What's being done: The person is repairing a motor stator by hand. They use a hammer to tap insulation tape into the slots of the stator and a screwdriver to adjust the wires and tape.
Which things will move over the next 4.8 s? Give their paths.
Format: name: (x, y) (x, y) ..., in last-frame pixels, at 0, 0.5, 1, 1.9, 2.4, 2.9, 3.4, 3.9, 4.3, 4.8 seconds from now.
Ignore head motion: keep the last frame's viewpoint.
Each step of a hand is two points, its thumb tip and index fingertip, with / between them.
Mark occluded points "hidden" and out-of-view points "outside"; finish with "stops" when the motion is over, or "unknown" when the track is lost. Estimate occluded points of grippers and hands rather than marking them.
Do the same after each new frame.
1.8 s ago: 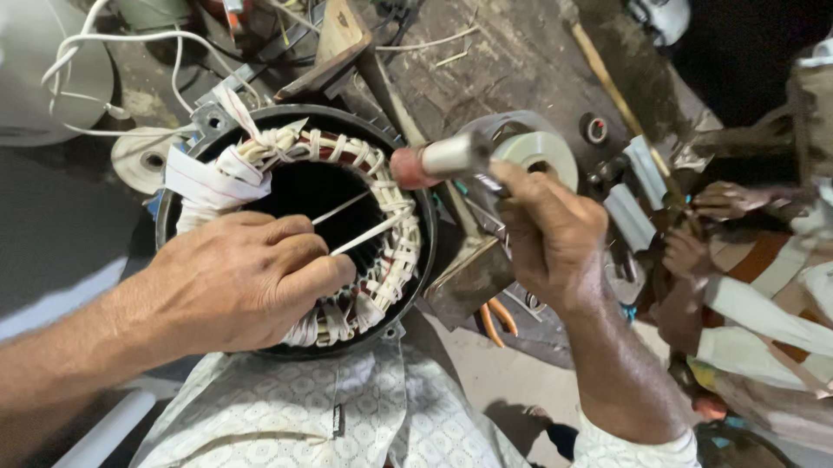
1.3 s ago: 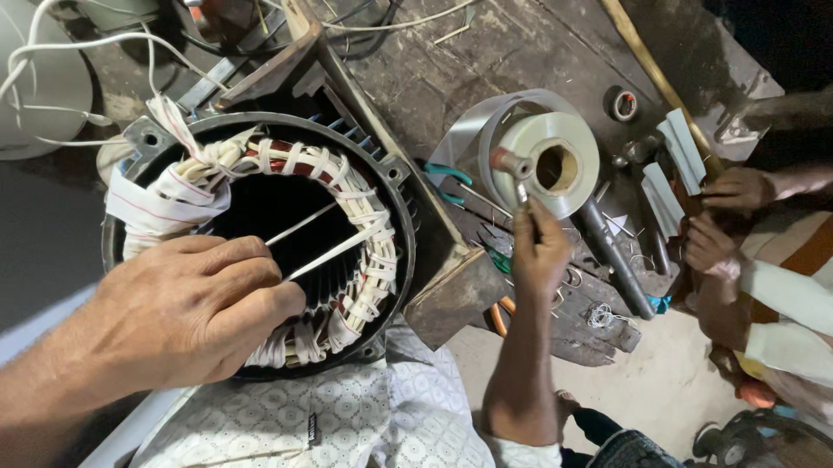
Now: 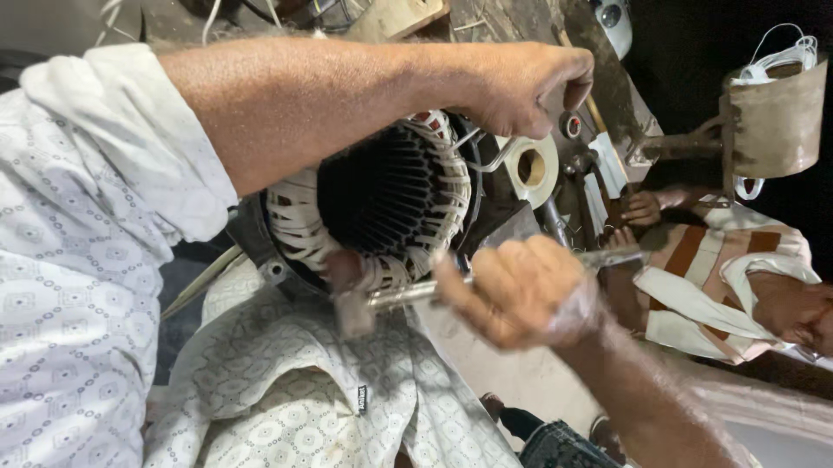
small red-tipped metal hammer: (404, 295) (434, 228) (459, 203) hidden hidden hidden hidden hidden hidden hidden
white binding tape strand: (487, 161) (498, 164) (499, 164) (484, 142) (493, 131) (507, 126) (506, 125) (496, 147) (495, 136) (405, 218)
left hand: (543, 128)/(573, 98) (558, 133)/(590, 101) (567, 134)/(596, 101) (551, 120)/(583, 85) (475, 137)/(629, 52) (456, 160)/(630, 66) (471, 140)/(648, 57) (456, 150)/(642, 80) (443, 152)/(626, 87) (424, 170)/(588, 125)
right hand: (457, 243)/(455, 214) (466, 240)/(482, 201) (482, 223)/(492, 212) (469, 237)/(481, 233) (446, 193)/(455, 168) (437, 205)/(452, 157) (455, 182)/(466, 155) (453, 198)/(470, 181) (435, 184)/(447, 167) (368, 253)/(397, 238)

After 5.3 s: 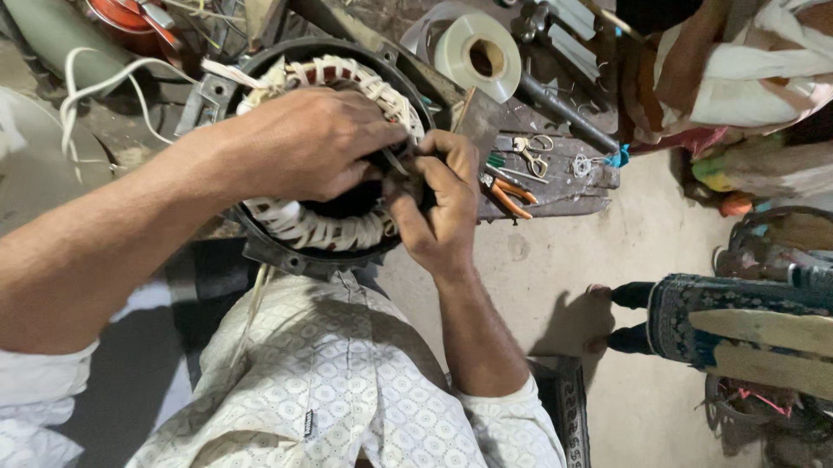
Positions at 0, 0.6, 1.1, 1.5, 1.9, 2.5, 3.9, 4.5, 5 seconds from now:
small red-tipped metal hammer: hidden (499, 131) (551, 49) (454, 74) (437, 47) outside (384, 49) outside hidden
white binding tape strand: (394, 161) (371, 142) (394, 121) (401, 129) (399, 118) (397, 65) (445, 47) (436, 49) (394, 61)
left hand: (365, 160)/(397, 138) (345, 194)/(352, 166) (361, 172)/(365, 153) (377, 169)/(372, 163) (369, 171)/(366, 161) (488, 40)/(468, 29) (541, 60)/(529, 57) (548, 59)/(531, 62) (493, 59)/outside
right hand: (391, 196)/(401, 175) (465, 152)/(469, 136) (550, 79)/(550, 46) (463, 62)/(442, 21) (466, 55)/(446, 27) outside (406, 26)/(382, 10) outside (451, 93)/(451, 90)

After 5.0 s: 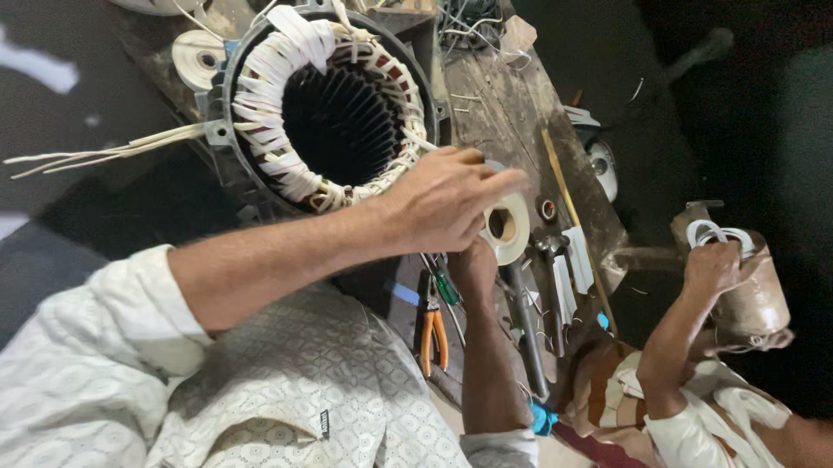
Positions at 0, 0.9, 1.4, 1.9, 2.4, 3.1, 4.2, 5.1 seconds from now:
white binding tape strand: (422, 143) (440, 100) (456, 113) (461, 114) (468, 137) (456, 127) (414, 153) (361, 173)
left hand: (484, 209)/(527, 174) (439, 103)/(532, 25) (444, 116)/(492, 91) (466, 117)/(522, 66) (452, 131)/(509, 97) (455, 128)/(502, 102) (395, 138)/(497, 142) (410, 150)/(476, 156)
right hand: (445, 223)/(447, 223) (412, 169)/(411, 141) (392, 196)/(416, 171) (394, 204)/(415, 164) (416, 209)/(441, 191) (407, 173)/(430, 151) (353, 195)/(362, 210) (313, 223)/(314, 233)

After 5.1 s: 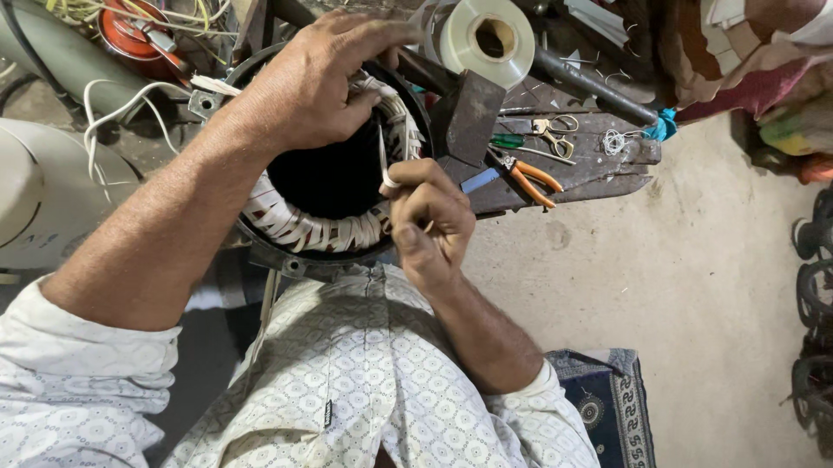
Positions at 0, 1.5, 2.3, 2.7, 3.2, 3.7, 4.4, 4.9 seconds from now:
small red-tipped metal hammer: (518, 110) (437, 88) (437, 55) (428, 36) outside (331, 44) (380, 38) hidden
white binding tape strand: (383, 153) (384, 151) (395, 147) (383, 134) (388, 65) (414, 47) (436, 54) (412, 55)
left hand: (386, 86)/(445, 25) (369, 196)/(354, 194) (375, 198)/(365, 193) (369, 169)/(355, 173) (467, 100)/(460, 85) (494, 68)/(494, 86) (517, 67)/(509, 73) (509, 60)/(490, 59)
right hand: (405, 229)/(402, 225) (481, 71)/(456, 59) (484, 62)/(460, 37) (453, 45)/(443, 24) outside (340, 13)/(306, 19) (394, 8)/(366, 5) (473, 32)/(473, 1)

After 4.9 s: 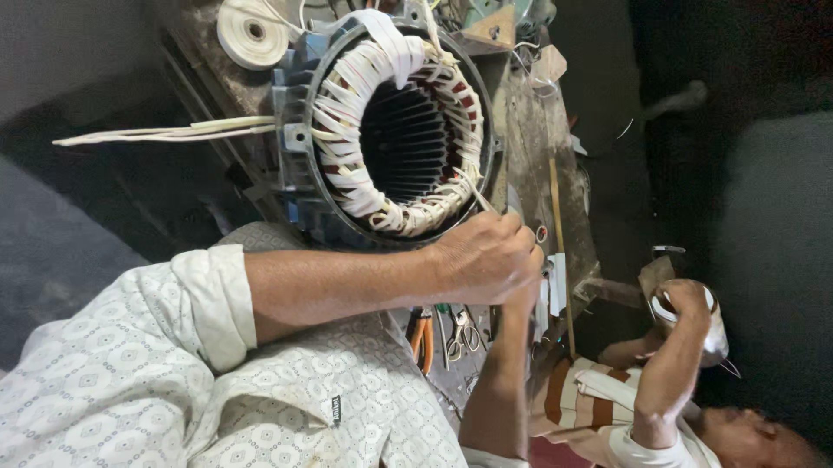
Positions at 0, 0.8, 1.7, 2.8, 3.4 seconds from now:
white binding tape strand: (480, 199) (511, 168) (518, 184) (463, 161) (439, 151)
left hand: (515, 272)/(508, 258) (478, 152)/(514, 154) (528, 174)/(595, 151) (475, 169)/(464, 171) (464, 154)/(456, 161)
right hand: (498, 238)/(515, 227) (501, 225)/(505, 214) (466, 237)/(484, 233) (453, 296)/(462, 306) (434, 216)/(461, 202)

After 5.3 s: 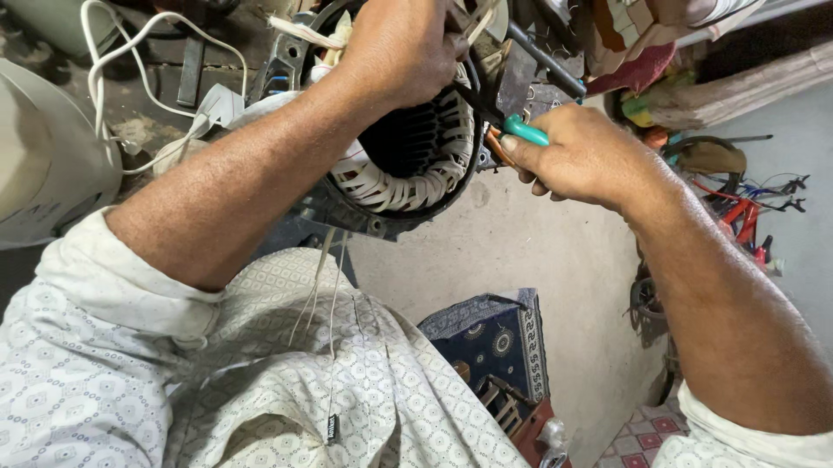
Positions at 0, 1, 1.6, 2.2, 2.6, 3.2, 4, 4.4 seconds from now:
white binding tape strand: hidden (488, 21) (488, 67) (475, 80) (482, 65) (478, 62) (488, 98) (437, 114)
green-handled snips: (508, 122) (504, 138) (500, 144) (490, 135) (493, 142) (503, 152) (505, 150) (485, 160)
right hand: (505, 142)/(527, 173) (494, 156)/(498, 179) (487, 143)/(478, 138) (476, 155)/(479, 179) (484, 162)/(493, 160) (486, 170)/(490, 190) (505, 175)/(481, 183) (485, 180)/(479, 177)

